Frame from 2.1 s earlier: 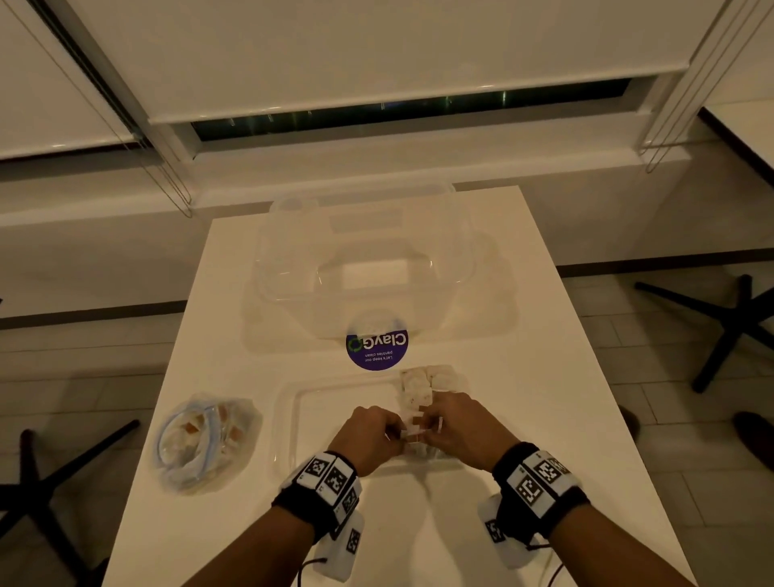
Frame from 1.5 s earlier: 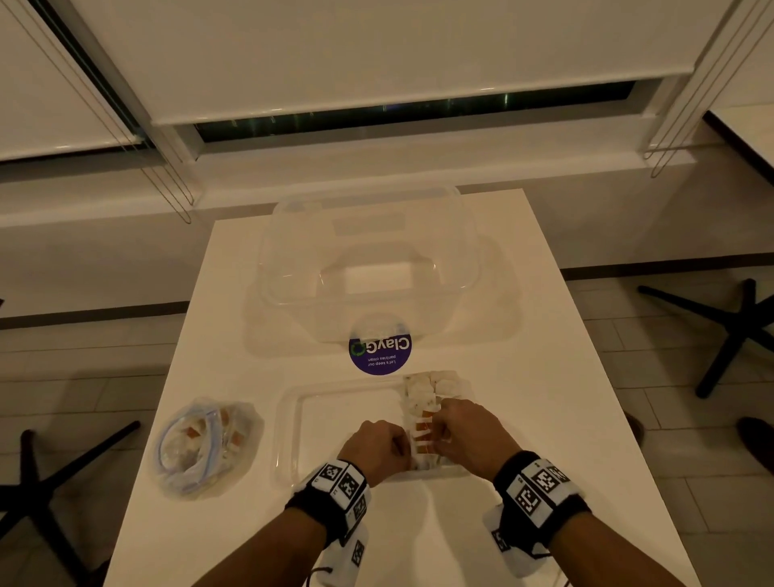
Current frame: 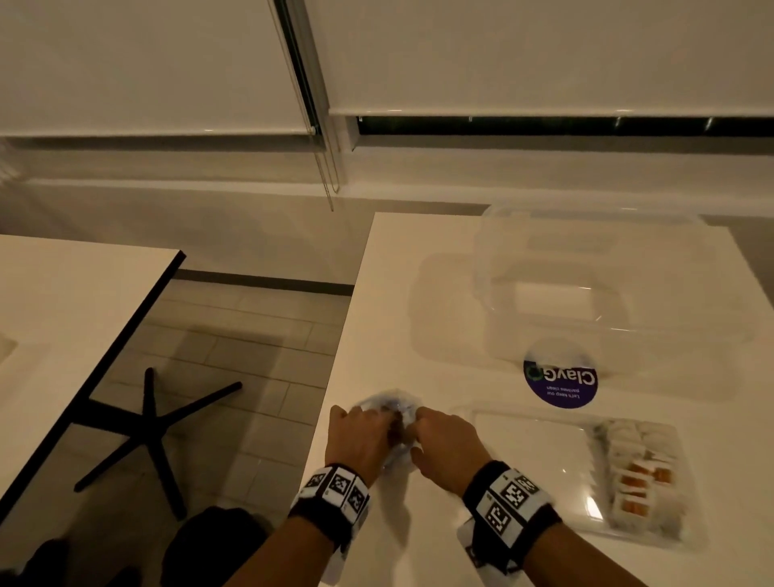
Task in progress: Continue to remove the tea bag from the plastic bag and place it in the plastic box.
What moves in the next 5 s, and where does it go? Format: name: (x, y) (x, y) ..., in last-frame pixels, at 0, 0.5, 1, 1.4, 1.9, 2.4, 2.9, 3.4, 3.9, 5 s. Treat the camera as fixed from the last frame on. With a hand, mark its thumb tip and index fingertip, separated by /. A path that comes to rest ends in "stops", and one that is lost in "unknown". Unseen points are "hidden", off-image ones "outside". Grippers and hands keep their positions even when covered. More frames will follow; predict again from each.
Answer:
tea bag with orange tag: hidden (394, 422) (402, 398) (429, 396) (455, 396) (466, 382) (510, 372) (543, 368) (578, 390) (646, 403)
left hand: (399, 428)/(395, 422) (381, 421)/(389, 433) (385, 408)/(402, 406) (411, 414)/(413, 394) (446, 395)/(457, 381) (455, 362)/(468, 362) (522, 347)/(517, 351) (553, 342)/(555, 341) (590, 358)/(576, 368) (637, 415)/(628, 417)
right hand: (414, 441)/(407, 437) (401, 426)/(399, 402) (420, 397)/(419, 376) (454, 383)/(445, 376) (481, 395)/(497, 366) (495, 397)/(500, 385) (540, 377)/(537, 365) (566, 369)/(567, 372) (600, 378)/(600, 374) (675, 377)/(667, 377)

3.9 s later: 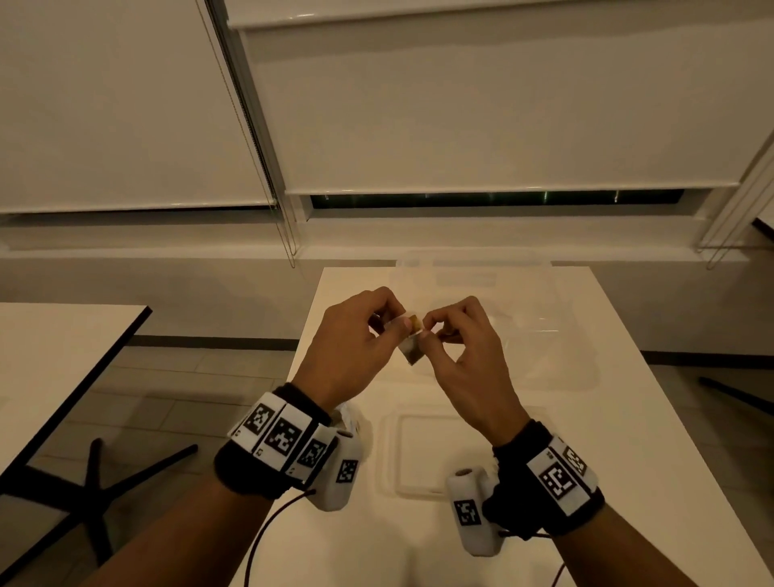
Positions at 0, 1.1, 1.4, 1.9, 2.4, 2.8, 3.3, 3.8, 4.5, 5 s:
tea bag with orange tag: (411, 339) (450, 344) (461, 345) (484, 398) (489, 421) stops
left hand: (411, 315)/(405, 323) (442, 348)/(435, 348) (454, 346)/(449, 326) (479, 385)/(475, 391) (477, 438)/(482, 433) (483, 427)/(475, 433) (472, 428)/(471, 432) (473, 432)/(469, 426) (339, 417)/(346, 418) (348, 425)/(346, 425)
right hand: (423, 330)/(422, 328) (462, 325)/(462, 328) (472, 331)/(472, 332) (495, 386)/(492, 384) (494, 409)/(491, 404) (493, 409)/(493, 402) (489, 409)/(490, 402) (492, 394)/(489, 390) (428, 438)/(426, 441) (361, 445)/(344, 423)

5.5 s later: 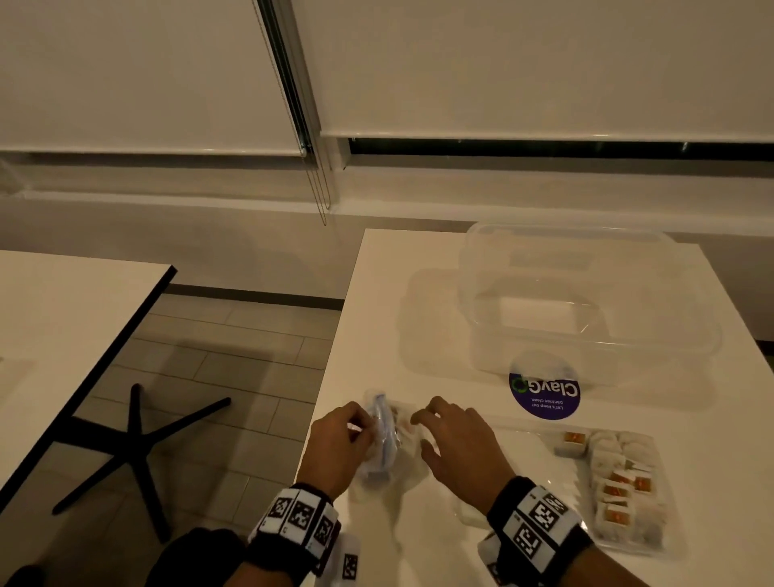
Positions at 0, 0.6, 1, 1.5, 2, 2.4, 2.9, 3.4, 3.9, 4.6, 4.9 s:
tea bag with orange tag: hidden (372, 417) (401, 429) (402, 406) (426, 414) (432, 417) (441, 406) (435, 405) (519, 435) (605, 418) (615, 421)
left hand: (370, 431)/(372, 433) (359, 421)/(354, 403) (391, 426)/(391, 426) (377, 405)/(381, 405) (415, 404)/(416, 400) (432, 400)/(433, 400) (426, 390)/(432, 392) (439, 403)/(437, 402) (521, 437)/(518, 434) (603, 434)/(596, 426) (626, 431)/(626, 425)
right hand: (424, 457)/(414, 435) (382, 431)/(379, 397) (412, 414)/(399, 415) (428, 409)/(433, 401) (445, 411)/(444, 404) (449, 413)/(448, 410) (444, 418)/(452, 415) (451, 406)/(449, 398) (529, 435)/(529, 414) (619, 415)/(617, 402) (635, 414)/(637, 405)

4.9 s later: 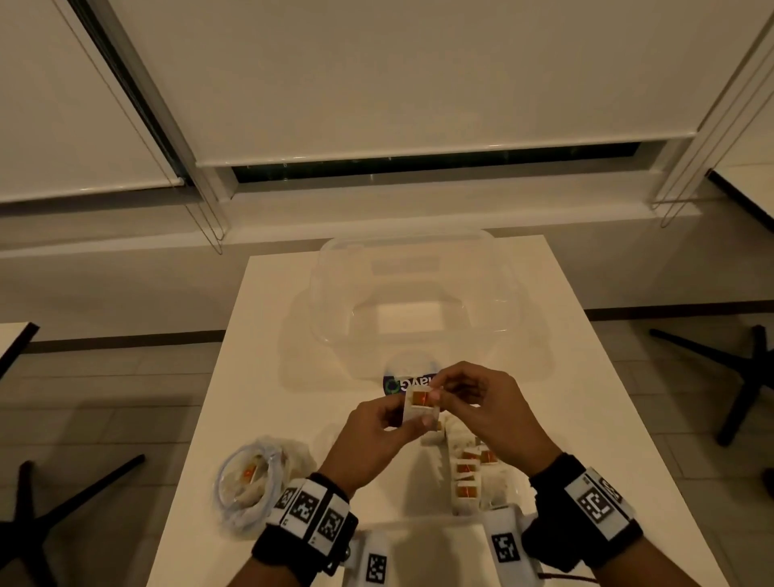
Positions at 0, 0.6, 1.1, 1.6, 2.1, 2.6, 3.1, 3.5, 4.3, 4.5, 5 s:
tea bag with orange tag: (421, 405) (429, 400) (431, 394) (436, 408) (432, 427) (432, 442) (435, 440) (437, 436) (422, 443) stops
tea bag with orange tag: hidden hidden hidden hidden hidden hidden hidden hidden (246, 467) (205, 457) (204, 417)
left hand: (431, 413)/(435, 407) (414, 387)/(418, 393) (419, 384)/(423, 392) (430, 395)/(430, 403) (440, 429)/(434, 427) (420, 450)/(427, 451) (420, 456)/(416, 448) (414, 443)/(408, 440) (242, 467)/(250, 467) (217, 458)/(214, 449) (195, 423)/(190, 405)
right hand: (433, 396)/(432, 388) (440, 397)/(444, 392) (451, 398)/(450, 388) (452, 410)/(450, 405) (439, 428)/(438, 418) (437, 423)/(433, 415) (439, 421)/(438, 423) (438, 427)/(435, 417) (260, 483)/(252, 458) (227, 466)/(226, 440) (206, 435)/(221, 433)

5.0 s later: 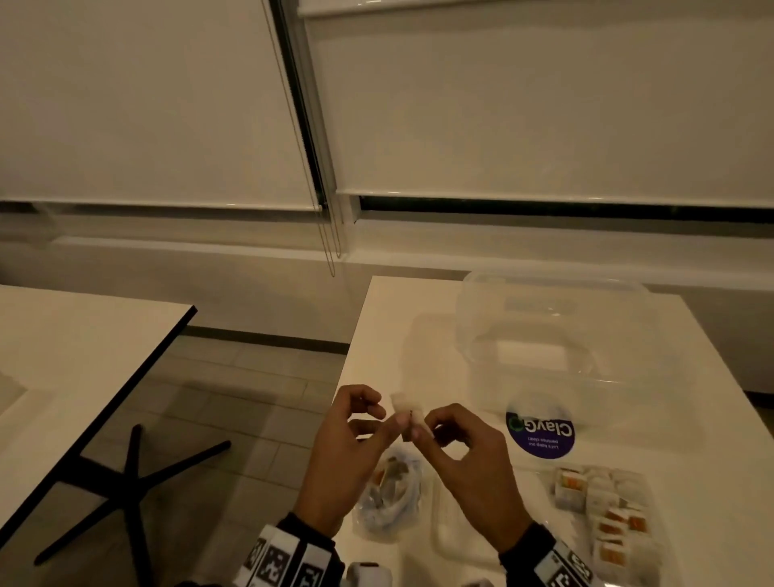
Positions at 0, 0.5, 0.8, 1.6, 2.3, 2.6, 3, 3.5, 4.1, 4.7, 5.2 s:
tea bag with orange tag: (406, 414) (438, 425) (467, 435) (500, 441) (500, 430) (496, 428) (486, 420) (495, 421) (512, 442) (556, 439) (616, 436)
left hand: (402, 418)/(387, 401) (431, 426)/(433, 423) (453, 440)/(458, 437) (488, 438)/(477, 425) (473, 431)/(467, 419) (468, 425)/(463, 420) (461, 418)/(454, 405) (482, 412)/(478, 412) (488, 412)/(491, 416) (518, 408)/(522, 409) (569, 428)/(549, 412)
right hand: (413, 431)/(420, 433) (439, 442)/(444, 438) (463, 444)/(465, 451) (491, 434)/(498, 446) (494, 429)/(500, 430) (494, 424)/(494, 430) (485, 425)/(492, 409) (494, 422)/(499, 424) (495, 428)/(510, 443) (536, 443)/(560, 444) (576, 461)/(593, 401)

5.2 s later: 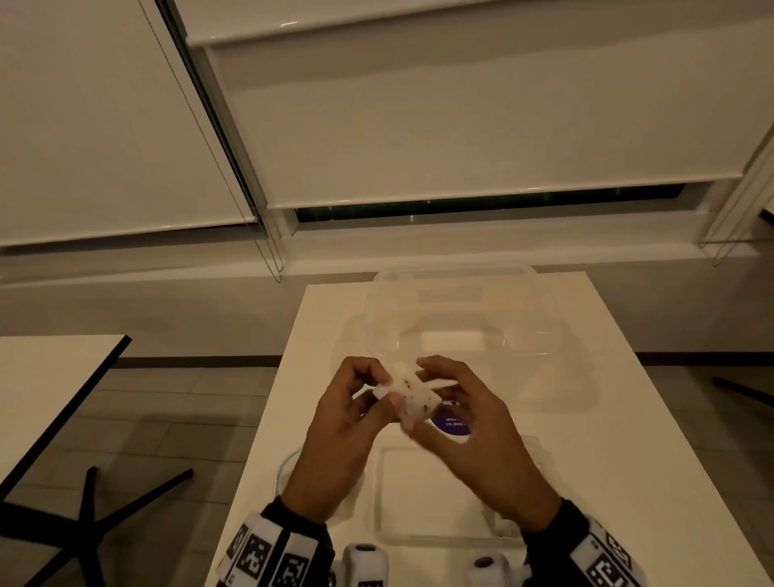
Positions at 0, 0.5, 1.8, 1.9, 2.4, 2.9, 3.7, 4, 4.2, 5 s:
tea bag with orange tag: (409, 395) (439, 400) (480, 468) (481, 469) (478, 463) (464, 464) (434, 466) (434, 466) (434, 466) hidden
tea bag with orange tag: hidden hidden hidden hidden hidden hidden (287, 454) (286, 428) (292, 427) (294, 410)
left hand: (397, 396)/(387, 384) (427, 388)/(429, 386) (466, 477)/(465, 476) (467, 476)/(467, 478) (460, 470)/(459, 469) (313, 482)/(319, 472) (288, 457)/(297, 454) (274, 424)/(289, 433) (281, 424)/(299, 420) (284, 398)/(301, 392)
right hand: (402, 423)/(418, 370) (443, 402)/(436, 394) (485, 454)/(482, 454) (486, 454)/(484, 453) (487, 451)/(481, 437) (393, 471)/(384, 461) (297, 452)/(289, 429) (294, 421)/(285, 418) (305, 410)/(283, 410) (307, 407)/(307, 387)

